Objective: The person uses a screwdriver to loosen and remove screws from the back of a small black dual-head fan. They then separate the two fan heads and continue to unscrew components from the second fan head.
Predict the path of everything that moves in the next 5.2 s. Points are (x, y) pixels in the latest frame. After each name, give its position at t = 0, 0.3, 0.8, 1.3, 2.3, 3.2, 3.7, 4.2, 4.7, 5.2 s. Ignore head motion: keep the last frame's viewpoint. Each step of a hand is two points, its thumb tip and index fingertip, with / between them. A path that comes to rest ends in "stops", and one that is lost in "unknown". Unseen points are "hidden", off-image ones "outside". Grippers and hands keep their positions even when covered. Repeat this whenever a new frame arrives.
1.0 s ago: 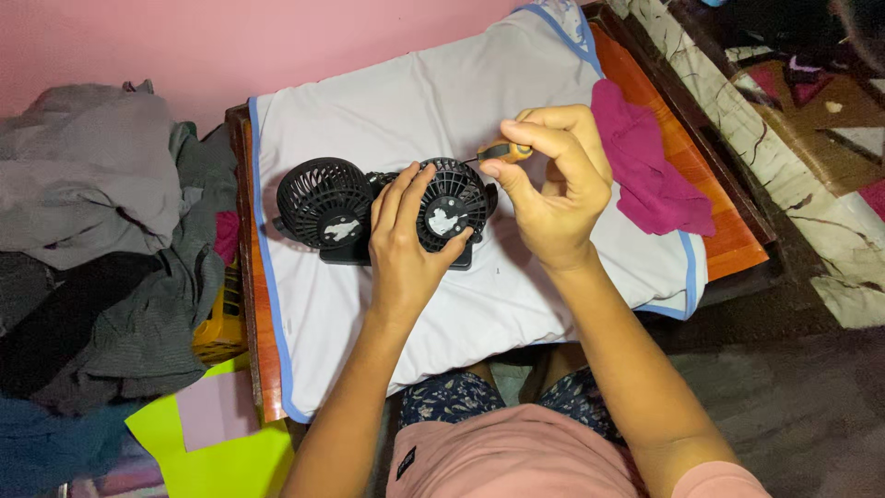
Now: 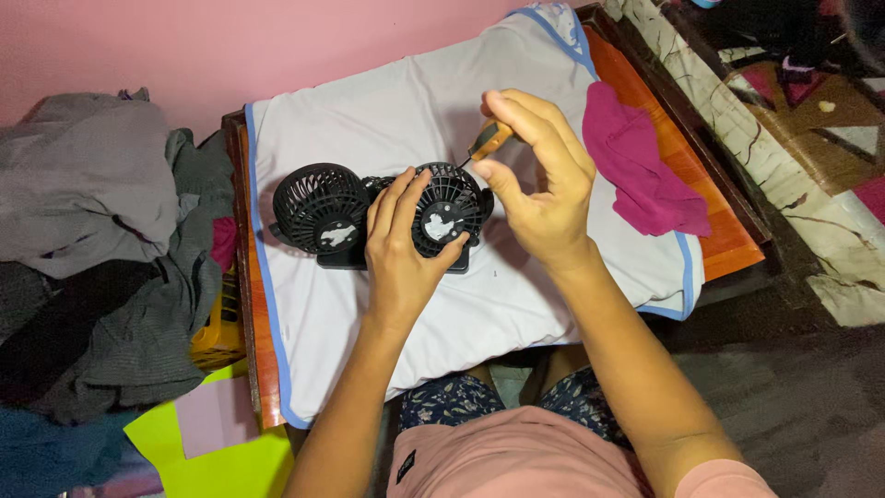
orange and black screwdriver: (488, 141) (492, 138) (500, 129) (487, 144) (490, 158) (487, 166) (504, 152) (485, 193) (434, 179) (429, 191)
black dual-head fan: (376, 213) (376, 214) (376, 215) (377, 214) (376, 215) (378, 217) (375, 220) (363, 227) (372, 219) (371, 223)
left hand: (460, 238)/(423, 173) (460, 239)/(424, 174) (461, 239)/(424, 174) (462, 239)/(425, 174) (461, 238)/(424, 173) (464, 243)/(430, 178) (461, 246)/(423, 179) (428, 236)/(433, 223) (448, 229)/(392, 191) (452, 226)/(400, 190)
right hand: (478, 158)/(493, 108) (486, 147)/(499, 97) (482, 142)/(511, 85) (476, 166)/(495, 100) (479, 169)/(497, 121) (497, 138)/(496, 106) (534, 122)/(534, 101) (481, 193)/(511, 130) (436, 178)/(452, 145) (424, 190)/(435, 162)

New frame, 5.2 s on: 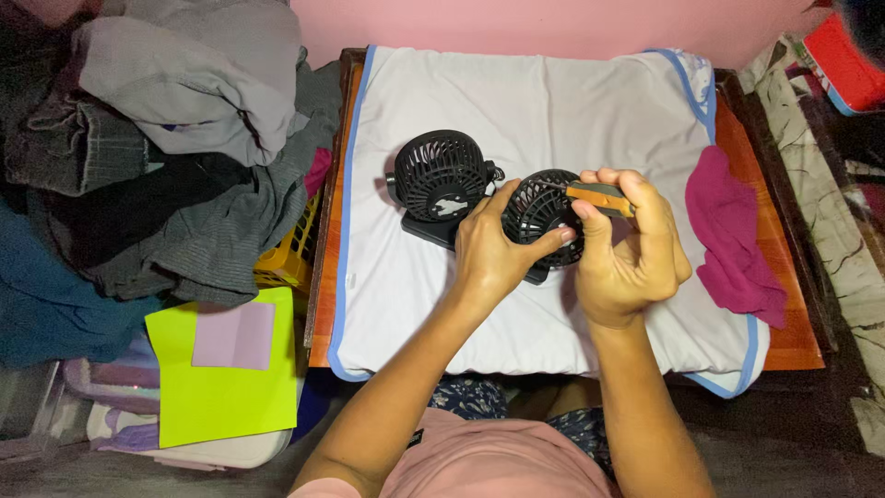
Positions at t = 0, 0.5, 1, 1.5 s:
orange and black screwdriver: (595, 195) (607, 197) (653, 202) (634, 197)
black dual-head fan: (488, 203) (492, 204) (522, 202) (507, 200)
left hand: (570, 234)/(523, 182) (573, 235)/(523, 182) (608, 227)/(555, 177) (589, 228)/(540, 179)
right hand: (583, 192)/(622, 171) (596, 194)/(640, 174) (643, 198)/(698, 181) (626, 198)/(677, 177)

